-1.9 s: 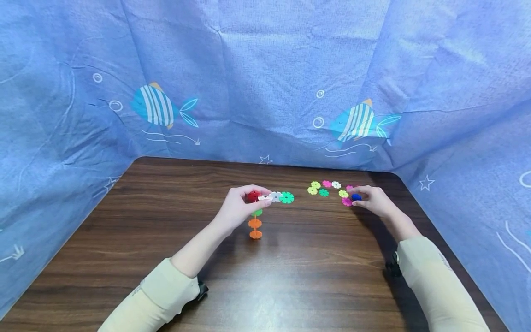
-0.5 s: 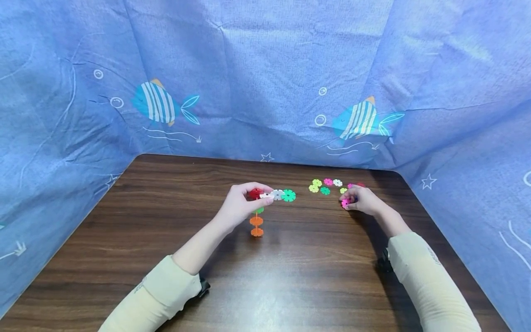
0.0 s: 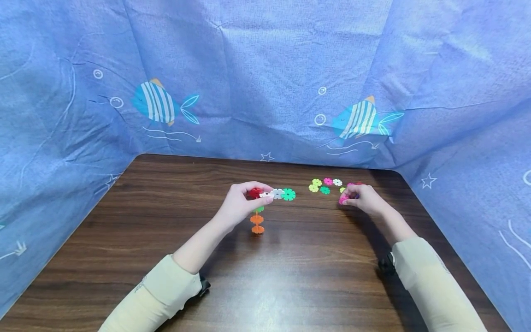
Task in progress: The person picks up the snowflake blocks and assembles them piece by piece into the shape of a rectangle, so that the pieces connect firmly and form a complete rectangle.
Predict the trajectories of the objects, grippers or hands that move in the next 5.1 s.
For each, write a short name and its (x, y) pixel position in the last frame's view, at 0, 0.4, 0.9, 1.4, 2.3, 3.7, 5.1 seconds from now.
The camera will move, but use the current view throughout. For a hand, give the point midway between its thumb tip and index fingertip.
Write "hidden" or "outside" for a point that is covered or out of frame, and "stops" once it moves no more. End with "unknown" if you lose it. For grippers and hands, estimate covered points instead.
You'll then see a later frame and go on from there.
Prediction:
multicolored snowflake block assembly: (256, 195) (256, 195) (256, 194) (258, 194) (258, 194) (261, 197) (253, 209)
pink snowflake block: (344, 198) (341, 191) (327, 186) (315, 188) (306, 193) (303, 196) (284, 183)
left hand: (272, 196) (272, 196) (273, 196) (275, 195) (276, 196) (285, 201) (265, 192)
right hand: (344, 202) (340, 193) (327, 187) (314, 191) (306, 195) (301, 201) (335, 190)

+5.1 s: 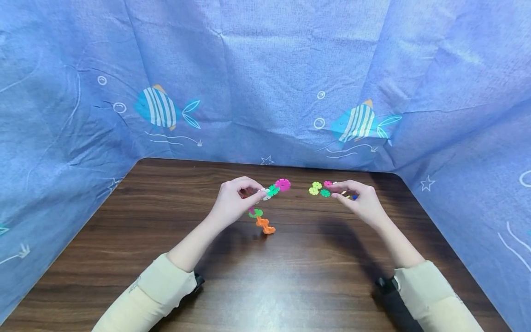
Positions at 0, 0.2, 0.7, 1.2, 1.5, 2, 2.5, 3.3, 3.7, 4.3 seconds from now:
multicolored snowflake block assembly: (253, 211) (253, 211) (249, 216) (250, 222) (255, 225) (257, 225) (254, 227) (254, 230) (256, 230) (259, 224)
pink snowflake block: (283, 185) (280, 183) (271, 190) (261, 187) (261, 191) (262, 193) (256, 196) (253, 199) (254, 199) (259, 198)
blue snowflake block: (354, 196) (354, 196) (354, 196) (354, 196) (358, 197) (357, 198) (357, 200) (352, 192) (342, 185) (318, 185)
left hand: (265, 195) (263, 195) (258, 199) (254, 199) (257, 200) (260, 198) (256, 201) stops
right hand: (334, 192) (339, 192) (351, 193) (359, 196) (359, 198) (360, 199) (360, 202) (357, 193) (345, 185) (320, 185)

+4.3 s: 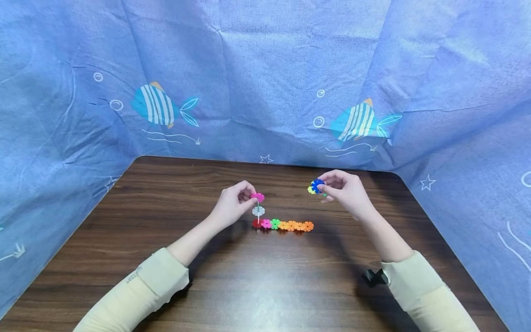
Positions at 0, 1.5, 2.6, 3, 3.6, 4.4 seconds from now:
pink snowflake block: (258, 197) (260, 204) (264, 210) (263, 211) (263, 208) (260, 203)
blue snowflake block: (318, 185) (270, 205) (271, 211) (271, 212) (271, 209) (269, 205)
left hand: (255, 199) (258, 207) (263, 212) (262, 214) (261, 210) (259, 206)
right hand: (320, 184) (271, 202) (272, 206) (272, 208) (301, 194) (319, 188)

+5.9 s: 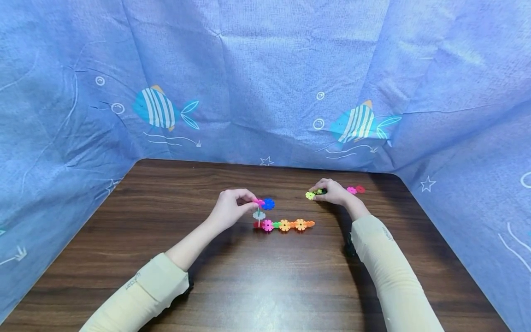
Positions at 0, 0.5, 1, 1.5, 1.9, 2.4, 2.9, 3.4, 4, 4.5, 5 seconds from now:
yellow-green snowflake block: (310, 196) (312, 196) (311, 195) (309, 192) (301, 193) (288, 199) (283, 204) (281, 204) stops
right hand: (312, 196) (314, 197) (314, 195) (312, 191) (304, 194) (291, 200) (283, 205) (281, 206) (282, 205) (291, 200) (309, 191)

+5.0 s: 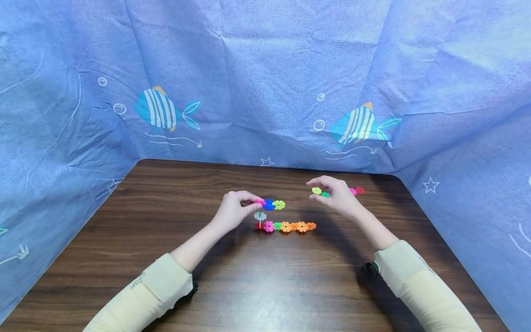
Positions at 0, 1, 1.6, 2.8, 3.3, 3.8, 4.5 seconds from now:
yellow-green snowflake block: (317, 190) (317, 190) (316, 193) (315, 186) (309, 188) (301, 198) (288, 208)
right hand: (310, 192) (319, 190) (317, 193) (314, 186) (309, 187) (302, 194) (290, 205)

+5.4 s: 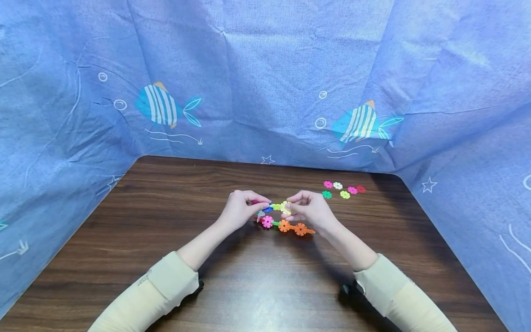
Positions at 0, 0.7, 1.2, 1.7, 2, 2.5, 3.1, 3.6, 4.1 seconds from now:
multicolored snowflake block assembly: (261, 220) (262, 220) (262, 225) (261, 227) (261, 228) (258, 229) stops
blue snowflake block: (268, 209) (268, 208) (270, 207) (269, 207) (268, 208) (265, 208) (263, 207) (259, 204) (257, 204)
right hand: (286, 204) (286, 204) (291, 201) (307, 192) (319, 184) (332, 181) (331, 189) (327, 195) (327, 197)

